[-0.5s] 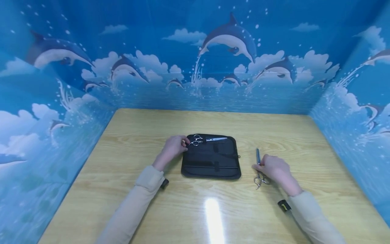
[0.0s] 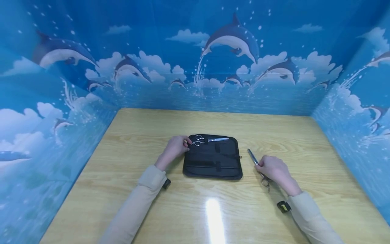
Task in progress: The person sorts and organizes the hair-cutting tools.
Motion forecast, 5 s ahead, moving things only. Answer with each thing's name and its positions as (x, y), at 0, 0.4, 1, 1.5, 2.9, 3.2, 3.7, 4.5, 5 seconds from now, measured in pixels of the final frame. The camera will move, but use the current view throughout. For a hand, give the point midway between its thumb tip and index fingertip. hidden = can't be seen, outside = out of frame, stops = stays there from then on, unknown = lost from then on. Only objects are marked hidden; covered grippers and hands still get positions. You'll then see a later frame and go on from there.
silver hair-cutting scissors: (259, 167) (261, 164) (229, 142) (215, 147) (220, 144) (237, 146) (240, 150) (234, 149) (226, 148)
left hand: (189, 147) (189, 146) (210, 137) (207, 141) (204, 139) (190, 139) (188, 150) stops
right hand: (257, 170) (259, 162) (230, 145) (214, 146) (234, 141) (251, 143) (254, 146) (246, 149) (239, 149)

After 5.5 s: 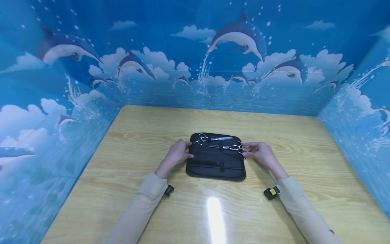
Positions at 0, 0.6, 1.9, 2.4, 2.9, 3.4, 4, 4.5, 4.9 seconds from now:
black zippered tool case: (216, 158) (216, 157) (216, 157) (216, 157) (216, 150) (217, 150) (217, 153) (216, 160) (217, 161)
silver hair-cutting scissors: (227, 147) (223, 147) (218, 147) (220, 145) (220, 145) (220, 145) (220, 145) hidden hidden
left hand: (191, 150) (191, 150) (191, 149) (191, 135) (190, 127) (190, 126) (193, 134) (192, 150) (193, 162)
right hand: (242, 149) (239, 148) (237, 144) (239, 142) (241, 135) (242, 134) (247, 142) (246, 156) (246, 167)

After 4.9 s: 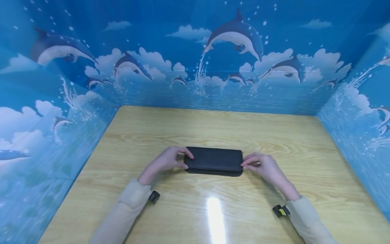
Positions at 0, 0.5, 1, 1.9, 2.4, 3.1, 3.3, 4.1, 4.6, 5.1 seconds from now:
left hand: (190, 163) (200, 159) (215, 163) stops
right hand: (243, 167) (244, 153) (244, 154) (244, 157) (246, 160) (246, 168) (245, 171) (238, 178) (233, 177) (226, 176)

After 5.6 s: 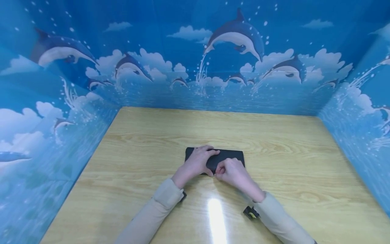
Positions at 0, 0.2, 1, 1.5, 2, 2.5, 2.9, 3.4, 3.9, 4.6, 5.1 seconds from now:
right hand: (217, 175) (216, 175) (216, 175) (216, 172) (223, 159) stops

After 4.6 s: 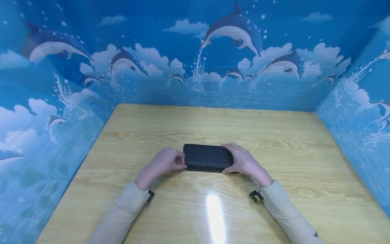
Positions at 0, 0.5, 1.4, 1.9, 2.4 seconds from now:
left hand: (184, 168) (180, 166) (178, 158) (178, 154) (178, 149)

